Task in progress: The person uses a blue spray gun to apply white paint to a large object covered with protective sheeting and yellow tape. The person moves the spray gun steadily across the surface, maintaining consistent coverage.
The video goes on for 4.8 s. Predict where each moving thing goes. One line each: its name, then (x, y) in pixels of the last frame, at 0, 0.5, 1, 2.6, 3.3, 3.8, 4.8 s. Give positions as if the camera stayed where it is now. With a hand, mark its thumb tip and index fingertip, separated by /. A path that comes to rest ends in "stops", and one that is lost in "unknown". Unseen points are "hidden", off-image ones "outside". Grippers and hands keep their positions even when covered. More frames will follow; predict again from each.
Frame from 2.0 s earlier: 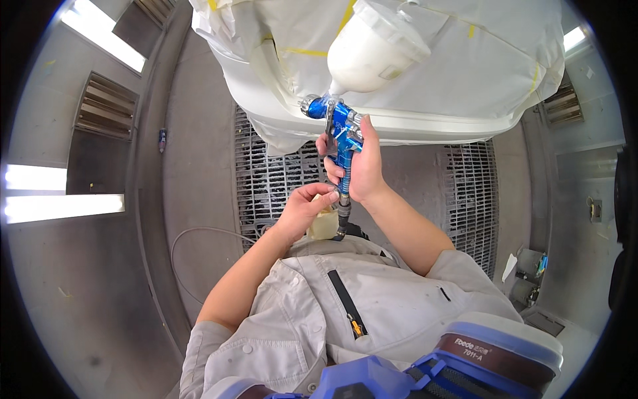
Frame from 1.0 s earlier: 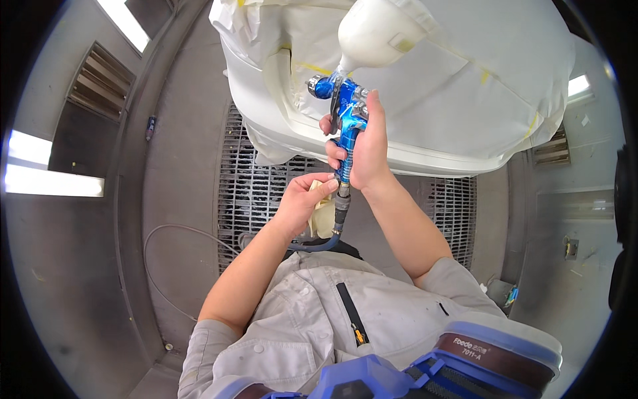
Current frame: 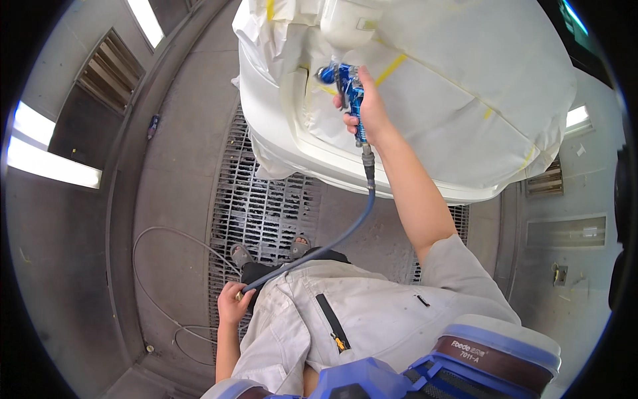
blue spray gun with white cup: (347, 78) (353, 92) (349, 143) (388, 209) (410, 229) (350, 198) (355, 213)
blue air hose: (317, 252) (316, 257) (305, 275) (256, 290) (246, 264) (265, 295) (249, 264)
pale yellow tack cloth: (240, 295) (236, 300) hidden hidden hidden (275, 269) hidden
left hand: (253, 292)/(246, 288) (248, 298)/(242, 293) (234, 307)/(228, 303) (225, 308)/(220, 303) (203, 273)/(212, 266) (298, 265)/(305, 257) (231, 232)/(223, 239)
right hand: (361, 66)/(340, 89) (371, 85)/(345, 109) (369, 142)/(343, 163) (404, 213)/(375, 225) (424, 242)/(396, 229) (381, 215)/(334, 204) (376, 222)/(339, 224)

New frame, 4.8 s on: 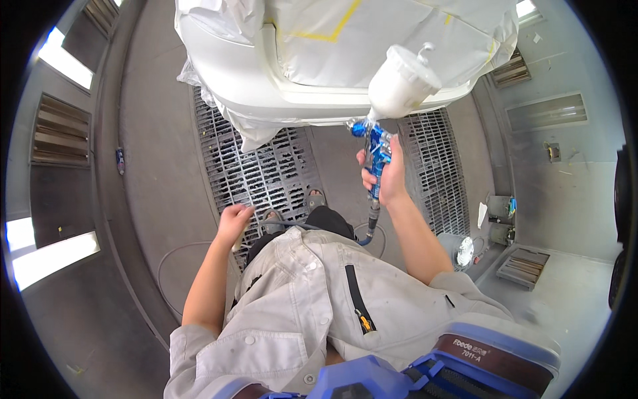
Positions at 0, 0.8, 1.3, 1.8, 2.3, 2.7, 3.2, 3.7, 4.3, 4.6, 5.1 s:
blue spray gun with white cup: (375, 134) (383, 113) (392, 110) (391, 111) (382, 122) (376, 132) (374, 141) (373, 145) (365, 142) (368, 143) (386, 142)
blue air hose: (297, 225) (357, 191) (368, 183) (356, 190) (324, 200) (303, 209) (294, 214) (289, 216) (290, 218) (294, 217) (315, 211)
pale yellow tack cloth: hidden (244, 295) (241, 296) (239, 296) (236, 307) (222, 297) (208, 297) (209, 297) (211, 298) (212, 298) (216, 290)
left hand: (253, 210)/(248, 221) (240, 257)/(239, 262) (257, 287)/(258, 290) (233, 258)/(233, 262) (234, 277)/(232, 285) (218, 274)/(214, 276) (203, 272)/(201, 274) (205, 275)/(203, 276) (206, 279)/(204, 281) (206, 279)/(206, 282) (210, 270)/(211, 273)
right hand: (397, 134)/(365, 150) (400, 111)/(377, 133) (409, 110)/(383, 130) (411, 113)/(384, 130) (403, 125)/(373, 139) (398, 136)/(365, 151) (397, 148)/(362, 157) (394, 151)/(359, 160) (389, 148)/(353, 159) (392, 149)/(356, 161) (406, 148)/(372, 155)

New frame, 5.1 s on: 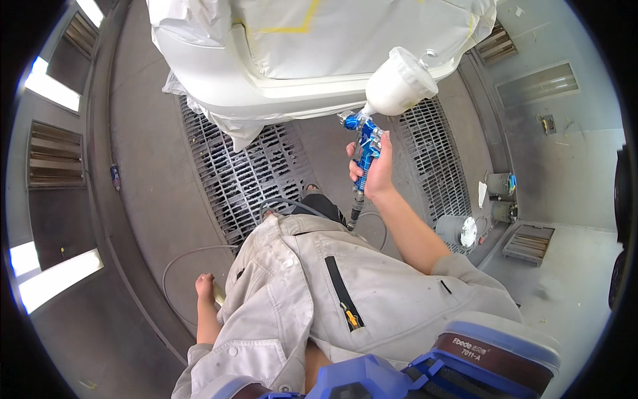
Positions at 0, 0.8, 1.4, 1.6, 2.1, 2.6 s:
blue spray gun with white cup: (368, 128) (398, 107) (403, 93) (404, 94) (412, 97) (395, 101)
blue air hose: (302, 205) (355, 182) (372, 165) (373, 162) (376, 162) (369, 171)
pale yellow tack cloth: (218, 294) (223, 294) (239, 293) (241, 293) (230, 265) (237, 274)
left hand: (211, 275)/(212, 278) (216, 268)/(215, 270) (231, 259)/(229, 263) (228, 259)/(226, 262) (213, 244)/(211, 249) (221, 256)/(220, 260)
right hand: (390, 132)/(356, 143) (416, 109)/(388, 114) (418, 96)/(395, 102) (419, 96)/(396, 102) (427, 99)/(403, 107) (413, 102)/(388, 114)

